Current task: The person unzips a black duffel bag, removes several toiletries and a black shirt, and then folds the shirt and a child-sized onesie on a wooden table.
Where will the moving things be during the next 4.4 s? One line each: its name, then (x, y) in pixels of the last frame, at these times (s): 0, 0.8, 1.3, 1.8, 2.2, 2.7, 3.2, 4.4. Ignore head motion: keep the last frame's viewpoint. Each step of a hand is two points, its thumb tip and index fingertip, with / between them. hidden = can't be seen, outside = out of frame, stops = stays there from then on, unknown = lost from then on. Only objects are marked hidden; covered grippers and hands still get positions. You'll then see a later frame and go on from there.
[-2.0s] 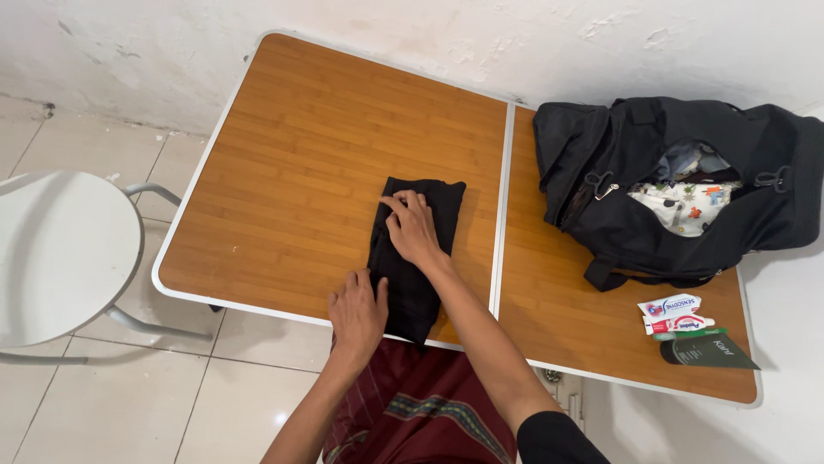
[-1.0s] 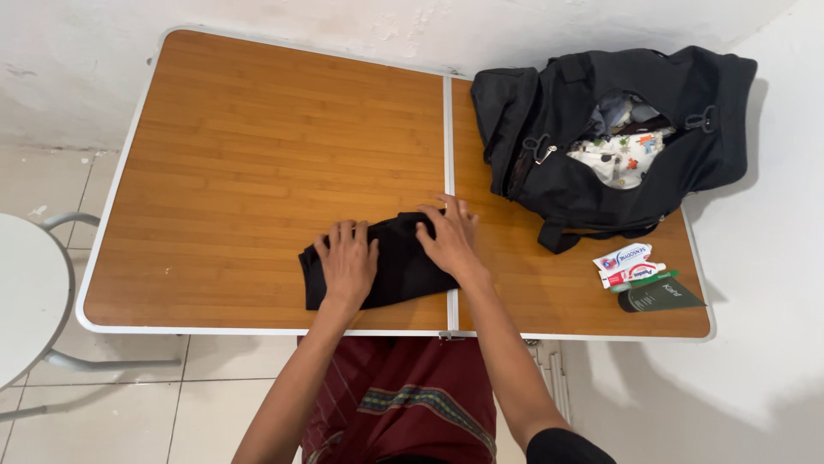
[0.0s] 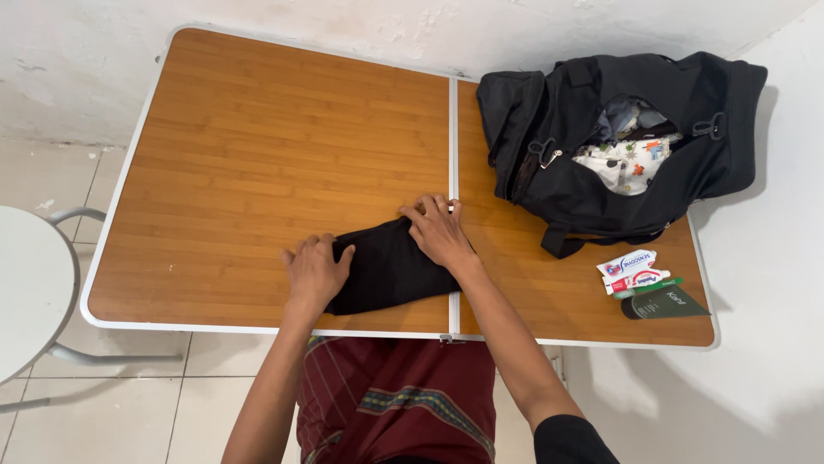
black shirt: (389, 264) (397, 259) (420, 256) stops
left hand: (350, 249)/(332, 246) (331, 295)/(319, 282) (346, 263)/(341, 270) (347, 267)/(334, 262) (402, 243)/(394, 225) (410, 255)/(394, 221) (405, 252)/(387, 218) (432, 253)/(425, 225)
right hand: (413, 226)/(403, 211) (337, 254)/(333, 237) (374, 223)/(375, 215) (373, 226)/(370, 210) (425, 216)/(423, 209) (428, 216)/(432, 215) (439, 217)/(436, 209) (435, 215)/(443, 206)

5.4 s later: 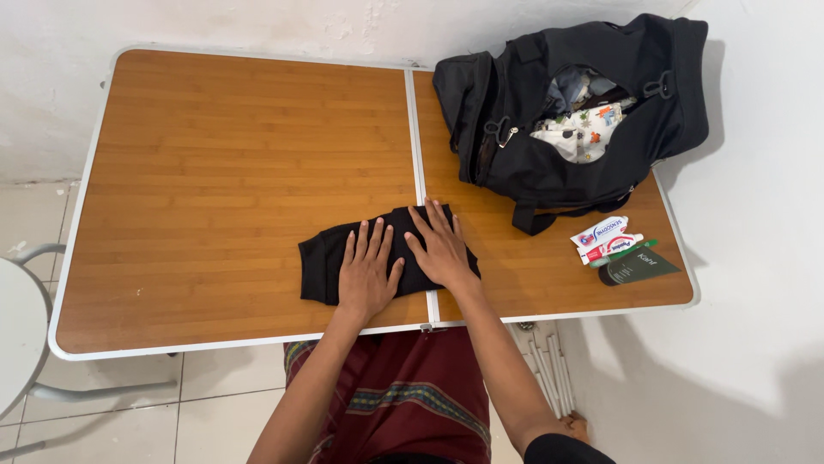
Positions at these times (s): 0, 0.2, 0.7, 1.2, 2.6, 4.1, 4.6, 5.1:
black shirt: (389, 255) (390, 256) (388, 258) (393, 261) (408, 264) (400, 248) stops
left hand: (401, 260)/(386, 227) (401, 261)/(387, 227) (381, 265)/(360, 230) (386, 294)/(355, 257) (376, 336)/(392, 305) (381, 240)/(368, 241) (382, 243)/(366, 224) (403, 252)/(388, 218)
right hand: (407, 236)/(411, 207) (406, 239)/(413, 209) (407, 242)/(413, 210) (400, 232)/(387, 205) (395, 361)/(406, 298) (420, 229)/(435, 210) (417, 234)/(428, 205) (415, 239)/(423, 208)

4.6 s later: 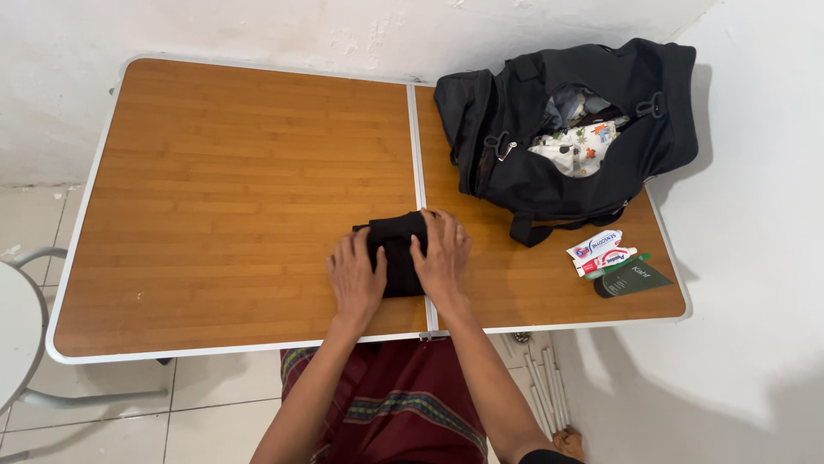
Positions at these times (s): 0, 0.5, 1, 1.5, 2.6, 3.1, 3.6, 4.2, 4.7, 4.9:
black shirt: (397, 255) (395, 255) (396, 252) (397, 252) (392, 211) (365, 232) (359, 231) (335, 231) (315, 224) (302, 216)
left hand: (379, 250)/(364, 231) (400, 259)/(386, 225) (399, 259)/(383, 224) (399, 260)/(383, 226) (378, 214)/(383, 208) (347, 225)/(317, 206) (366, 262)/(354, 227) (332, 265)/(320, 234) (310, 263)/(296, 227) (300, 255)/(283, 220)
right hand: (414, 240)/(425, 212) (413, 246)/(420, 215) (414, 249)/(421, 216) (420, 260)/(442, 248) (394, 255)/(391, 226) (364, 273)/(358, 260) (368, 250)/(363, 231) (354, 264)/(351, 234) (323, 252)/(322, 224) (310, 245)/(310, 217)

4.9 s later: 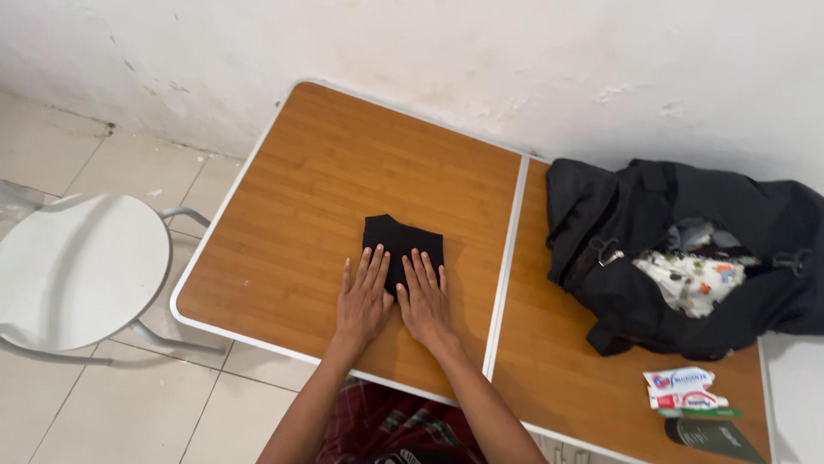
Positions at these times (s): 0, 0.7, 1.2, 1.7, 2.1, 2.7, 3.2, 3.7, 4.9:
black shirt: (402, 255) (381, 210) (368, 180) (359, 158) (345, 136) (337, 117) stops
left hand: (387, 290)/(385, 253) (368, 227)/(359, 199) (349, 190)/(339, 170) (337, 166)/(328, 142) (323, 140)/(313, 116) (321, 134)/(306, 118) (318, 129)/(313, 129) (320, 139)/(317, 144) (424, 281)/(416, 251)
right hand: (400, 285)/(407, 258) (374, 231)/(382, 206) (361, 208)/(369, 174) (351, 184)/(356, 155) (339, 163)/(342, 131) (332, 141)/(333, 109) (335, 140)/(336, 105) (361, 146)/(375, 122) (431, 280)/(439, 255)

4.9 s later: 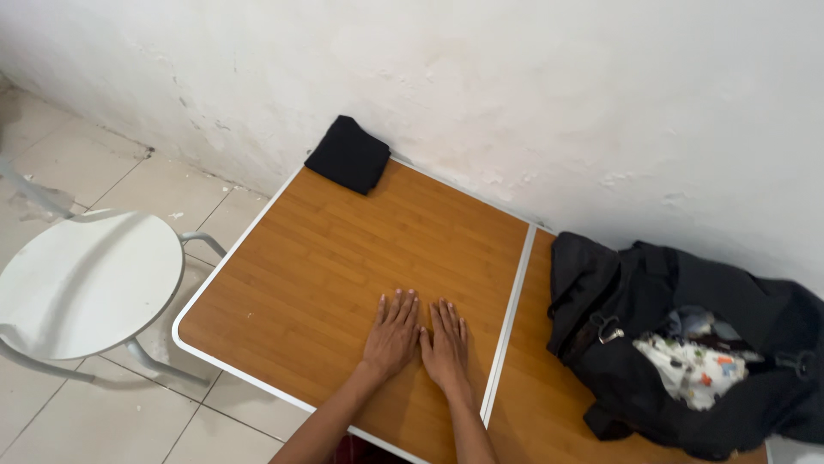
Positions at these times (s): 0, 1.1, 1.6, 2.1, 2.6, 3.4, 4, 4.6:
white Mickey Mouse onesie: (667, 363) (667, 363) (667, 363) (667, 363) (661, 375) (646, 366) (536, 352) (512, 362)
left hand: (417, 328)/(413, 298) (485, 392)/(493, 364) (522, 394)/(531, 374) (627, 406)/(637, 389) (704, 406)/(700, 389) (678, 414)/(687, 412) (527, 388)/(534, 385) (494, 407)/(496, 394)
right hand: (424, 328)/(435, 304) (493, 395)/(505, 371) (534, 403)/(547, 380) (639, 420)/(651, 402) (710, 426)/(728, 416) (690, 424)/(718, 407) (539, 408)/(544, 392) (532, 401)/(553, 390)

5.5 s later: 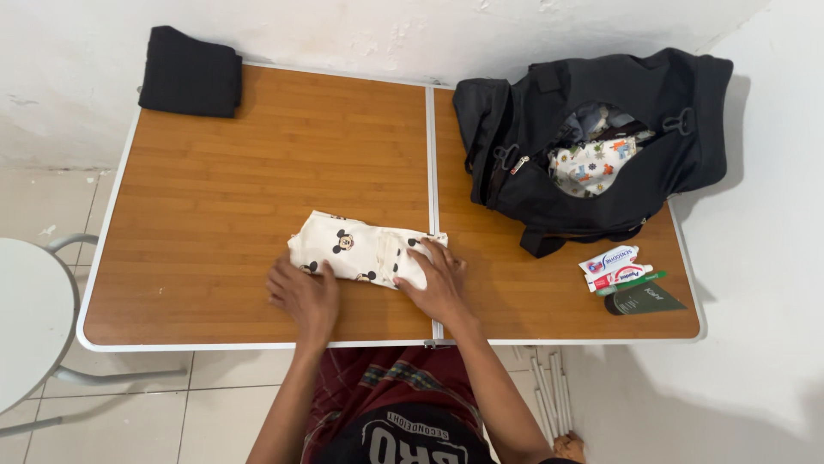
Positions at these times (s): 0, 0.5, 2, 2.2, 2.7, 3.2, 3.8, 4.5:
white Mickey Mouse onesie: (367, 251) (385, 249) (373, 245) (373, 246) (371, 254) (368, 247) (387, 250) (375, 245)
left hand: (326, 265)/(288, 253) (372, 242)/(347, 231) (409, 257)/(390, 266) (406, 266)/(399, 269) (326, 272)/(320, 283) (296, 279)/(291, 284) (363, 263)/(348, 245) (355, 288)/(345, 276)
right hand: (398, 282)/(409, 252) (471, 278)/(460, 274) (405, 308)/(401, 311) (413, 305)/(410, 316) (387, 277)/(378, 261) (391, 251)/(396, 232) (405, 229)/(401, 215) (353, 220)/(344, 196)

